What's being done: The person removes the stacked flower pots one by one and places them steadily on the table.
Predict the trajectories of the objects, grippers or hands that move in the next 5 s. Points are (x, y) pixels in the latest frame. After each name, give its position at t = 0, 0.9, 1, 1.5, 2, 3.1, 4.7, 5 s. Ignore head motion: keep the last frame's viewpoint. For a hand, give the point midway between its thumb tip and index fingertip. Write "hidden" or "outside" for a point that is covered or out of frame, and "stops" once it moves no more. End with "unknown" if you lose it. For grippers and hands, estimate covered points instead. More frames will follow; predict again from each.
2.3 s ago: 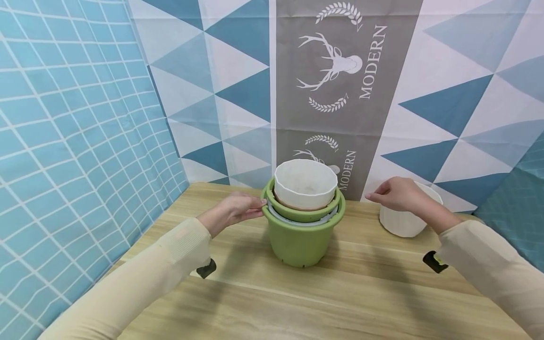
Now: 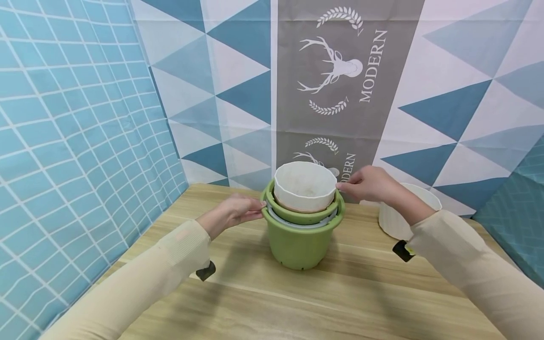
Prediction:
white faceted flower pot: (304, 188) (304, 188) (305, 188) (304, 188) (305, 187) (310, 181) (333, 175) (335, 173)
right hand: (343, 194) (328, 188) (329, 188) (330, 186) (334, 185) (334, 187) (347, 191) (350, 190)

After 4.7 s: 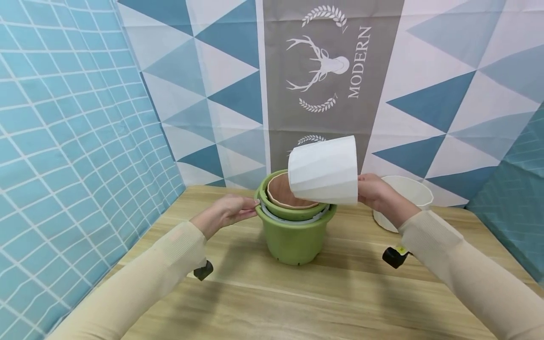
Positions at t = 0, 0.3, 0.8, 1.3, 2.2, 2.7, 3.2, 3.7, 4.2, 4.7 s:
white faceted flower pot: (324, 171) (326, 169) (336, 169) (352, 171) (359, 184) (360, 185) (358, 190) (358, 190) (362, 193) (368, 200)
green pot with nested pots: (295, 224) (295, 223) (295, 221) (292, 219) (268, 214) (254, 214) (239, 215) (226, 214) (220, 214) (217, 213)
left hand: (254, 204) (254, 204) (254, 204) (250, 202) (229, 198) (215, 196) (199, 199) (186, 200) (177, 201) (172, 201)
right hand: (337, 186) (340, 186) (351, 188) (365, 187) (373, 194) (375, 195) (373, 201) (372, 202) (376, 204) (386, 211)

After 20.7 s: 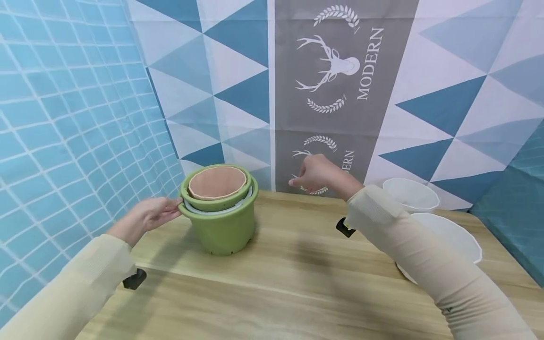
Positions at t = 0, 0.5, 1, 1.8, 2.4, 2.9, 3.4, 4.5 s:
right hand: (293, 188) (288, 184) (284, 184) (267, 179) (254, 183) (248, 186) (240, 179) (235, 181)

